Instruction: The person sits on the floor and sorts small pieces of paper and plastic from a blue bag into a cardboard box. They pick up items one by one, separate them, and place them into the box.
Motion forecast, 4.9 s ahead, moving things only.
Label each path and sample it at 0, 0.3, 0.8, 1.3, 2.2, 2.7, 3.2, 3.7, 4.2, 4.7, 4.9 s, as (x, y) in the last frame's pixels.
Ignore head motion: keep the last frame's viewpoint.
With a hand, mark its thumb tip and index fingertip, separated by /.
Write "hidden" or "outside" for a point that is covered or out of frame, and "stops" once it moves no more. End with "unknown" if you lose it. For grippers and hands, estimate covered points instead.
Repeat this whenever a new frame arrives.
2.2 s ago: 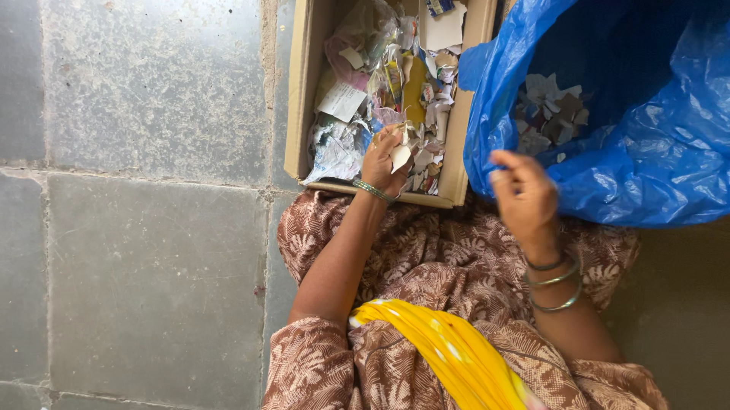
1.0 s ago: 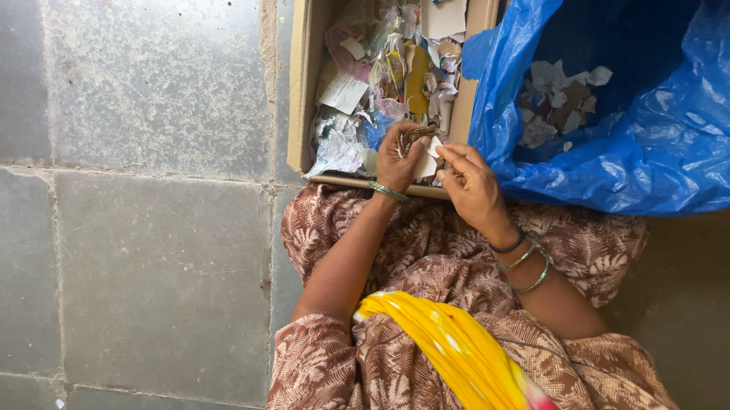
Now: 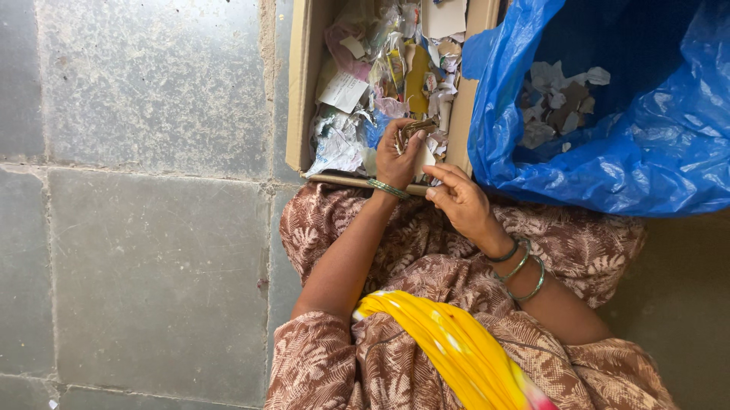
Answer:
bunch of paper and cardboard scraps: (412, 131) (392, 121) (406, 123) (405, 125) (414, 139) (424, 142) (414, 142) stops
cream paper piece: (423, 159) (450, 147) hidden hidden hidden hidden hidden hidden hidden hidden hidden
brown corrugated cardboard piece: hidden hidden hidden hidden (445, 133) (537, 109) hidden hidden hidden hidden hidden
small ribbed cardboard strip: hidden hidden hidden hidden hidden hidden (437, 149) (574, 104) hidden hidden hidden
white paper scrap: hidden hidden hidden hidden hidden hidden hidden hidden (443, 149) (583, 115) hidden
left hand: (421, 133)/(415, 125) (404, 121)/(401, 116) (416, 126)/(414, 119) (416, 126)/(414, 117) (430, 140)/(440, 132) (422, 136)/(433, 128) (433, 140)/(437, 132) (431, 136)/(429, 131) (431, 138)/(433, 136) (429, 134)/(433, 138) (435, 139)/(433, 141)
right hand: (432, 190)/(425, 170) (468, 179)/(459, 160) (488, 164)/(485, 137) (458, 164)/(456, 135) (462, 135)/(463, 120) (551, 114)/(561, 97) (448, 153)/(446, 138) (569, 122)/(573, 102) (453, 148)/(457, 128) (597, 123)/(608, 100) (503, 141)/(502, 126)

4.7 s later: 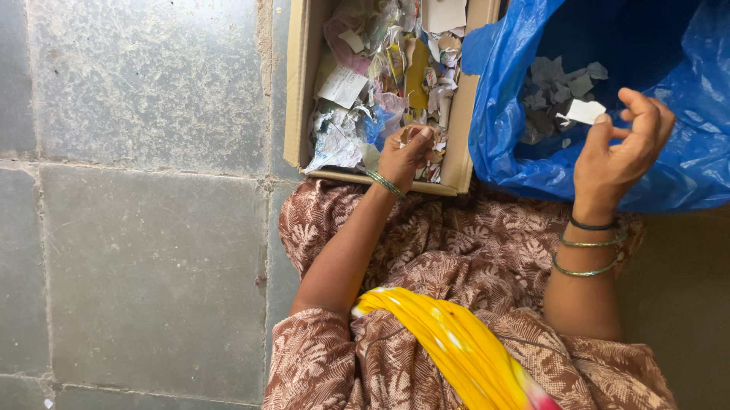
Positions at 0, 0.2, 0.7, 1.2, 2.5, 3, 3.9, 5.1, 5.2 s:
bunch of paper and cardboard scraps: (411, 139) (415, 139) (418, 128) (428, 140) (438, 138) (497, 127) hidden hidden hidden
left hand: (428, 131)/(433, 135) (434, 137)/(433, 138) (420, 123)/(441, 133) (429, 131)/(440, 132) (435, 138)/(448, 127) (412, 117)/(429, 107) (414, 163)/(441, 146) (421, 112)/(422, 110) (408, 113)/(406, 110)
right hand: (598, 120)/(610, 96) (504, 138)/(502, 123) (522, 125)/(528, 109) (465, 153)/(466, 132) (488, 144)/(490, 123) (507, 131)/(514, 112) (544, 170)/(565, 145) (502, 192)/(503, 174) (489, 190)/(488, 175)

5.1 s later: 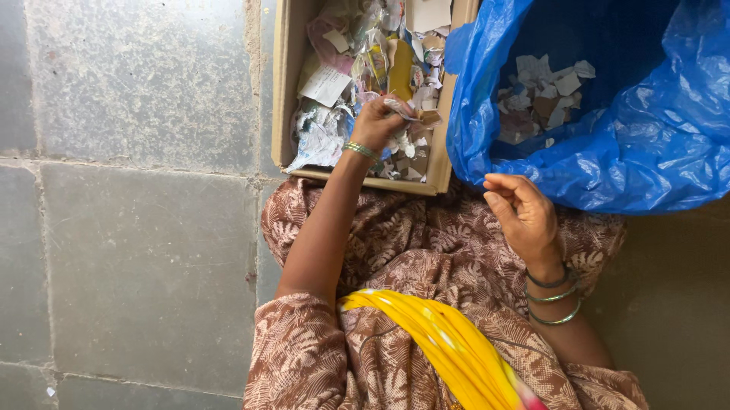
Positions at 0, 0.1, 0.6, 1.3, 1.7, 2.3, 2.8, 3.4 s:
bunch of foil and paper scraps: (396, 109) (387, 114) (386, 136) (391, 140) (394, 140) (389, 139) stops
tan cardboard piece: (428, 117) (418, 115) (412, 126) (419, 128) hidden hidden hidden hidden
left hand: (412, 116)/(412, 114) (399, 116)/(396, 114) (393, 131)/(388, 132) (400, 136)/(395, 135) (404, 137)/(399, 137) (396, 133)/(389, 132) stops
right hand: (489, 196)/(490, 179) (477, 194)/(475, 179) (417, 170)/(411, 150) (429, 166)/(424, 142) (444, 160)/(441, 135) (457, 165)/(444, 151) (448, 171)/(437, 157) (464, 167)/(458, 149)

